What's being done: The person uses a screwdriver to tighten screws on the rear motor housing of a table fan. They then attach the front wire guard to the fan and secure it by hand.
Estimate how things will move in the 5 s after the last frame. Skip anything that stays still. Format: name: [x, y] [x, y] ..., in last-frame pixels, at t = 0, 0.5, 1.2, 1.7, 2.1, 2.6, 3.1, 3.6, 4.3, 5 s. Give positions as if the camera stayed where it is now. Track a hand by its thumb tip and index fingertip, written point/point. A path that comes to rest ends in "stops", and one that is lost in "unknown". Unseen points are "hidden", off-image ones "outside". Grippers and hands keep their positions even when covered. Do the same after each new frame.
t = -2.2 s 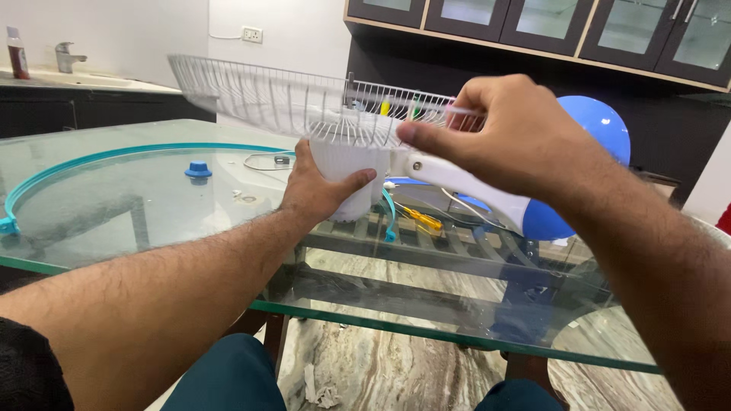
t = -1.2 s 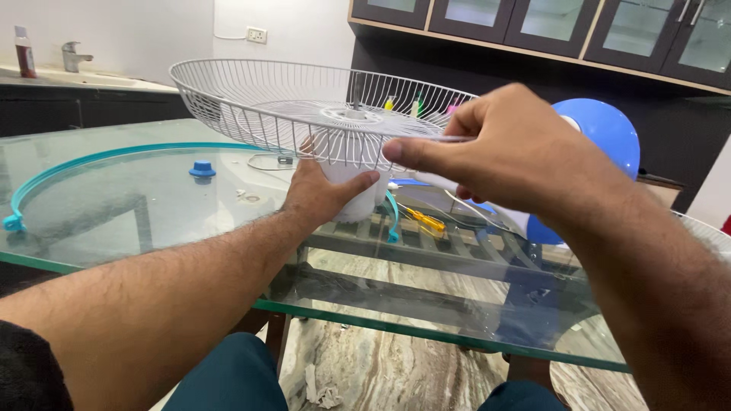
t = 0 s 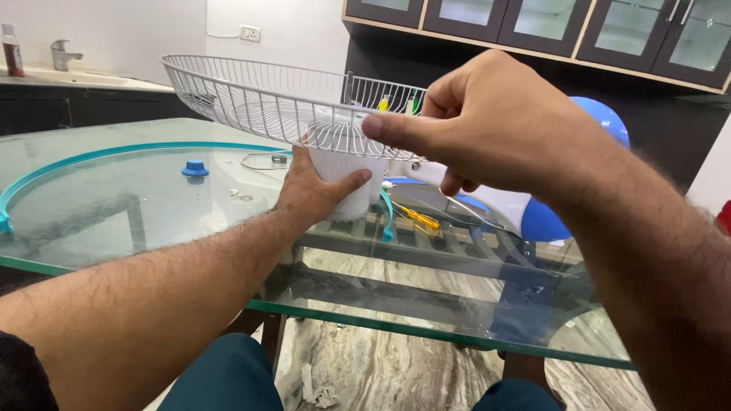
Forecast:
white wire fan guard: [329, 110] [341, 82] [341, 115] [333, 115] [336, 113] [340, 99] [341, 114] stops
white and blue table fan body: [485, 196] [467, 182] [468, 180] [438, 177] [457, 181] [467, 181] stops
left hand: [366, 176]/[309, 141] [369, 179]/[313, 135] [370, 177]/[314, 137] [368, 179]/[329, 150] [365, 174]/[311, 143] stops
right hand: [380, 131]/[442, 164] [378, 57]/[431, 96] [423, 139]/[466, 165] [390, 142]/[428, 161] [423, 141]/[443, 160] [487, 105]/[497, 134] [459, 132]/[472, 158] [494, 126]/[498, 144] [583, 90]/[564, 109] [451, 223]/[456, 225]

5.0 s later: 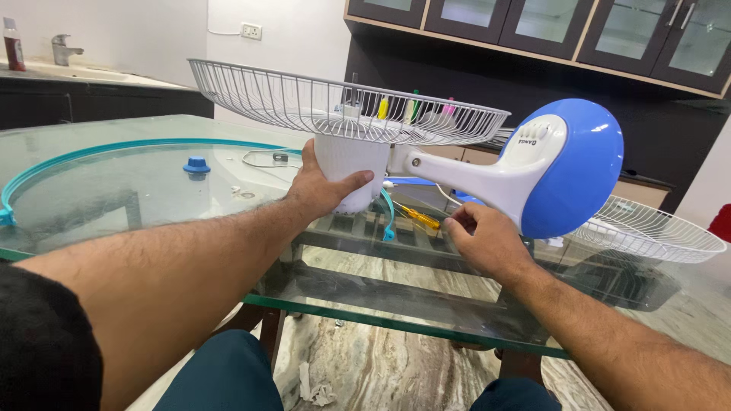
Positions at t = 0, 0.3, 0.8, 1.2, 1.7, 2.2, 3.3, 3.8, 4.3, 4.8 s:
white plastic lock nut: [555, 242] [555, 242] hidden hidden hidden hidden [358, 112] [352, 105] stops
right hand: [450, 221]/[456, 223] [563, 200]/[569, 209] [551, 246]/[558, 239] [548, 243]/[565, 247] [679, 209]/[684, 220] outside/[507, 6] [346, 107]/[359, 38] [351, 99]/[361, 48] [354, 104]/[358, 74] [351, 108]/[364, 112]

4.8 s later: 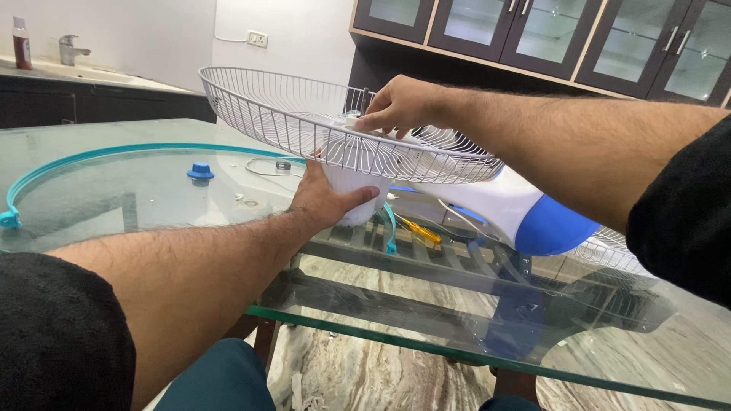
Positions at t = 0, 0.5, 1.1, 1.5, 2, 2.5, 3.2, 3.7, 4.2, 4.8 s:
right hand: [358, 123]/[370, 126] [356, 123]/[374, 126] [376, 104]/[376, 93] [386, 94]/[381, 93] [368, 123]/[363, 92] [363, 122]/[375, 68] [355, 119]/[367, 71] [362, 119]/[372, 84] [359, 122]/[373, 80] [393, 104]/[385, 80]

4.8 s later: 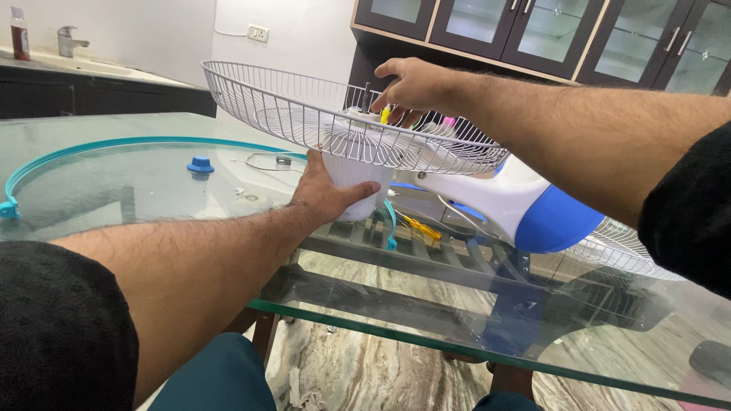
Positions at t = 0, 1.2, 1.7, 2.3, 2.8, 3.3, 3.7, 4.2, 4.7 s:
right hand: [395, 98]/[387, 74] [372, 99]/[378, 85] [388, 95]/[378, 83] [392, 87]/[381, 81] [394, 85]/[384, 84] [367, 119]/[369, 101] [359, 118]/[371, 108] [354, 116]/[373, 108] [358, 124]/[361, 120]

